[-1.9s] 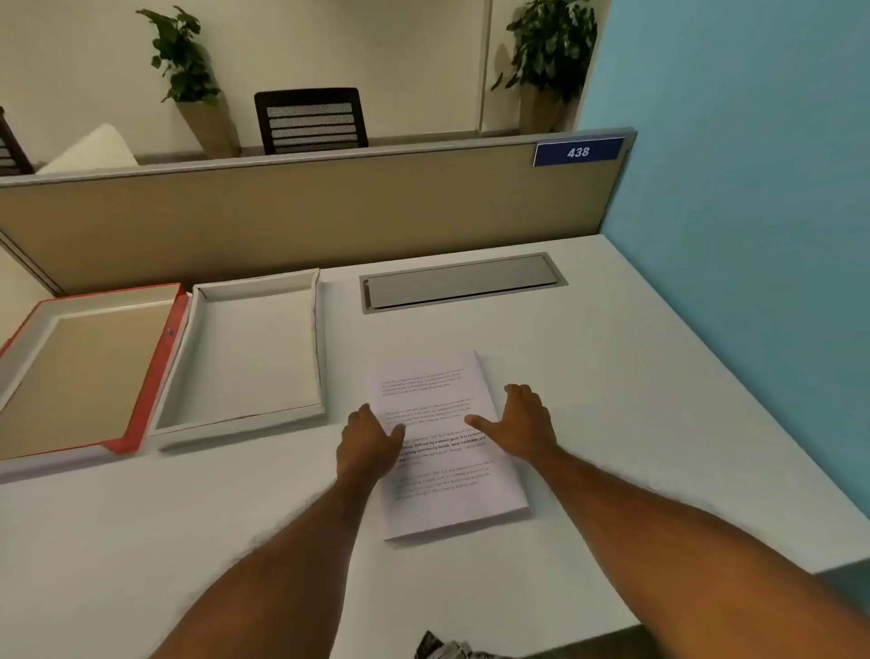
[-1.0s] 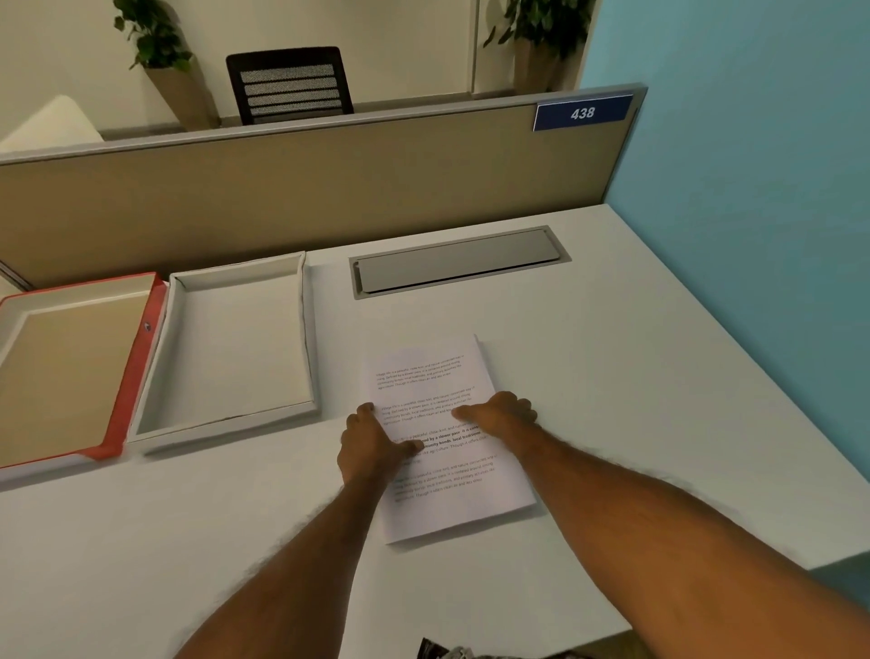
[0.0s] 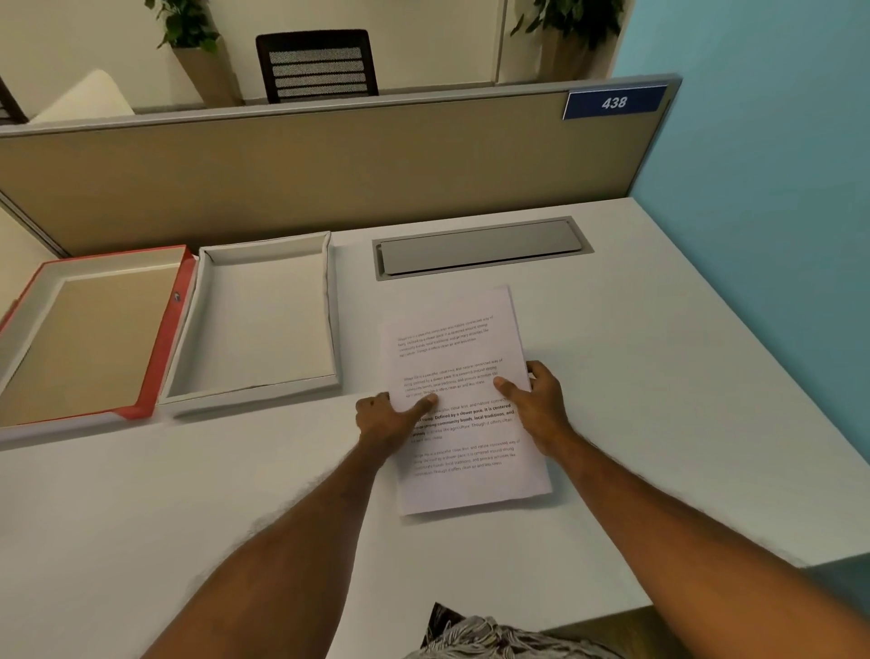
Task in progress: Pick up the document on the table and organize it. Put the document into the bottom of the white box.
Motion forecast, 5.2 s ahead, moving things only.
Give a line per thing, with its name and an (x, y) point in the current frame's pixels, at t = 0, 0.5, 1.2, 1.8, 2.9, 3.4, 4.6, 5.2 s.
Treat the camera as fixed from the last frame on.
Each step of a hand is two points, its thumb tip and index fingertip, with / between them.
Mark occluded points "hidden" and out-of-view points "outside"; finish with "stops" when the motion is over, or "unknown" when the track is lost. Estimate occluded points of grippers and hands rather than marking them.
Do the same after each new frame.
stack of printed white paper: (462, 397) (470, 357) (465, 367) (465, 367) (432, 331) (396, 352) (254, 311) (245, 310)
left hand: (436, 397)/(396, 398) (430, 369)/(405, 358) (405, 298)/(389, 296) (380, 316)/(394, 308) (373, 338)/(367, 345) (336, 341)/(335, 357) (214, 309)/(207, 322) (230, 324)/(215, 318)
right hand: (497, 381)/(510, 371) (513, 351)/(535, 335) (522, 299)/(540, 287) (543, 303)/(534, 301) (482, 329)/(492, 331) (441, 331)/(450, 341) (293, 297)/(307, 299) (262, 316)/(286, 296)

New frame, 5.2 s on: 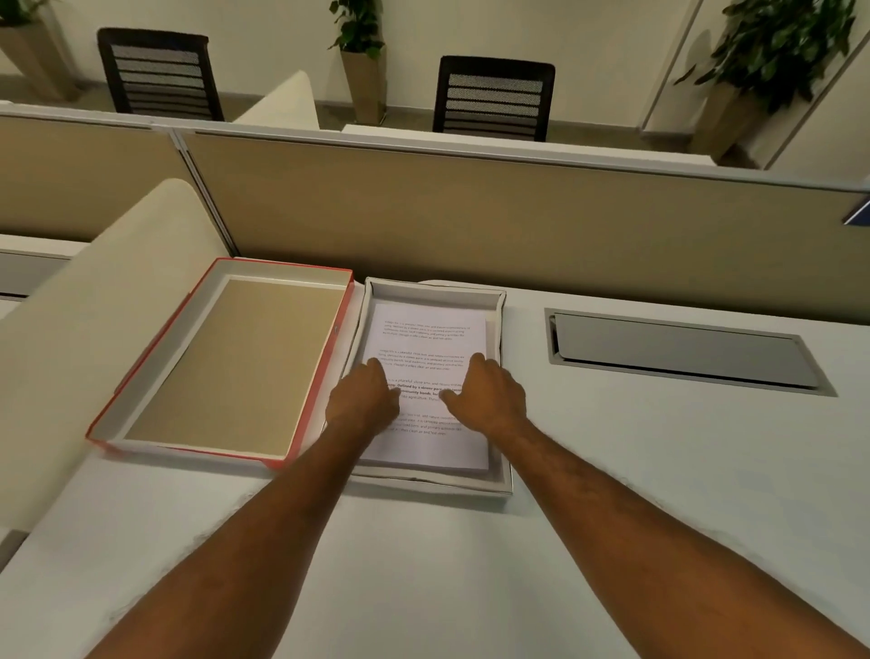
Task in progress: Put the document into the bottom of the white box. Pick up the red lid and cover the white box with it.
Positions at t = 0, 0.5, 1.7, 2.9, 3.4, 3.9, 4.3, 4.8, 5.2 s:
stack of printed white paper: (424, 383) (408, 417) (408, 417) (408, 417) (408, 417) (408, 417) (408, 417) hidden hidden
red box lid: (234, 360) (234, 360) (232, 350) (300, 306) (368, 303) (414, 317) (415, 335) (420, 367) (423, 379)
left hand: (398, 390)/(382, 375) (297, 429)/(243, 394) (151, 412)/(63, 390) (183, 417)/(218, 427) (244, 364)/(235, 355) (307, 334)/(290, 326) (315, 370)/(302, 357) (328, 449)/(315, 424) (333, 467)/(314, 441)
right hand: (440, 393)/(465, 371) (360, 460)/(395, 407) (270, 452)/(300, 410) (265, 278)/(284, 273) (480, 329)/(484, 317) (521, 351)/(517, 336) (508, 380)/(518, 362) (493, 448)/(511, 417) (490, 467)/(510, 432)

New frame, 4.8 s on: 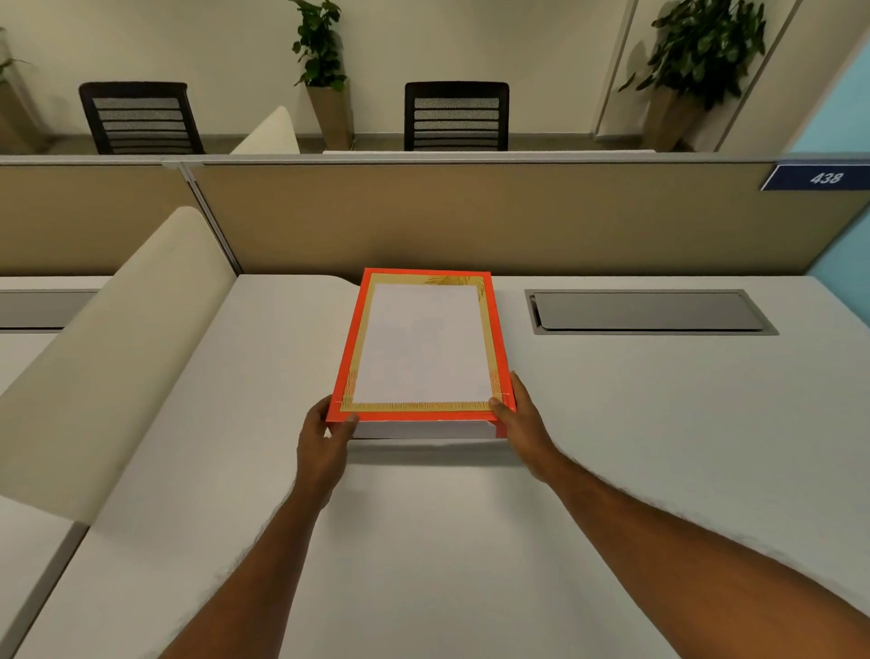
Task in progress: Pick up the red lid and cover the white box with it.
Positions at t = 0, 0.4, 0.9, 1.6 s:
left hand: (354, 414)/(339, 398) (360, 430)/(340, 413) (392, 418)/(362, 378) (414, 345)/(395, 320)
right hand: (494, 399)/(507, 374) (494, 416)/(508, 388) (469, 415)/(483, 374) (461, 335)/(478, 307)

